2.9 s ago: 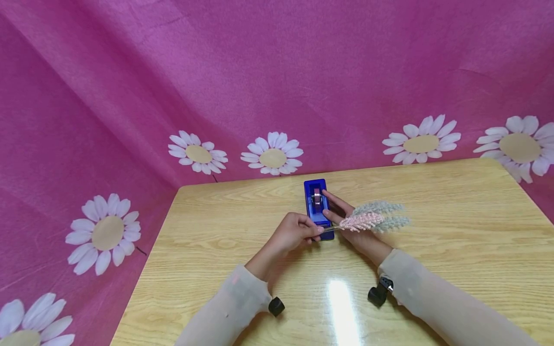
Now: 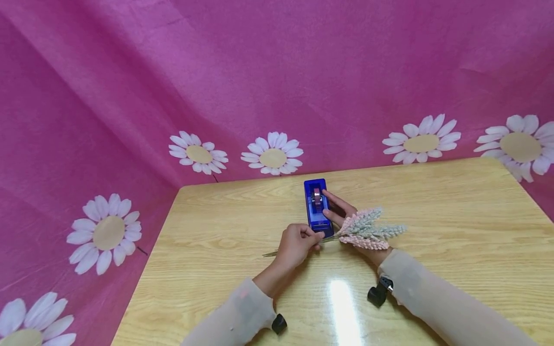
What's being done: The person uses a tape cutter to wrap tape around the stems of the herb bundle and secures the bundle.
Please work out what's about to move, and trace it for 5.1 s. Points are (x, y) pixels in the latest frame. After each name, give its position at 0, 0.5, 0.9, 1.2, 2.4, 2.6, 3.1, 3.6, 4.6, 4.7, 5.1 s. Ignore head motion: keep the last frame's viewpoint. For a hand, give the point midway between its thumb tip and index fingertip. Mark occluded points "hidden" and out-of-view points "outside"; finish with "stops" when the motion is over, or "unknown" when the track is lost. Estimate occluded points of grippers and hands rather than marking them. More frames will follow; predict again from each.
pink and green artificial herb bundle: (338, 236) (341, 234) (343, 234) (343, 234) (345, 234) (344, 235) (341, 235) (334, 229) (314, 216) (311, 215) (300, 211)
left hand: (324, 236) (323, 229) (326, 229) (326, 232) (328, 233) (328, 235) (327, 235) (325, 231) (315, 221) (313, 220) (304, 216)

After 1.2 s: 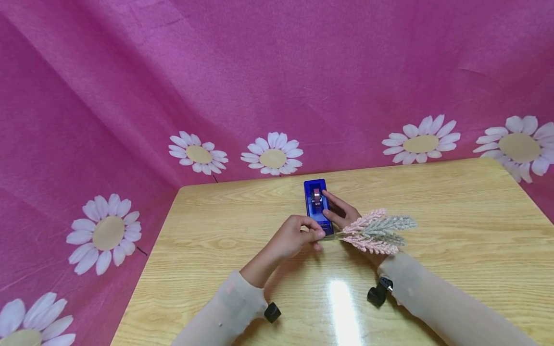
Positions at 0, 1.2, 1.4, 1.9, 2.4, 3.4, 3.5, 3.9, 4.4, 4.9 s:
pink and green artificial herb bundle: (343, 235) (344, 235) (344, 236) (341, 235) (334, 229) (313, 216) (311, 215) (300, 212) (285, 213) (272, 221)
left hand: (326, 232) (328, 233) (328, 235) (327, 235) (325, 232) (315, 221) (313, 220) (304, 216) (289, 219) (277, 222)

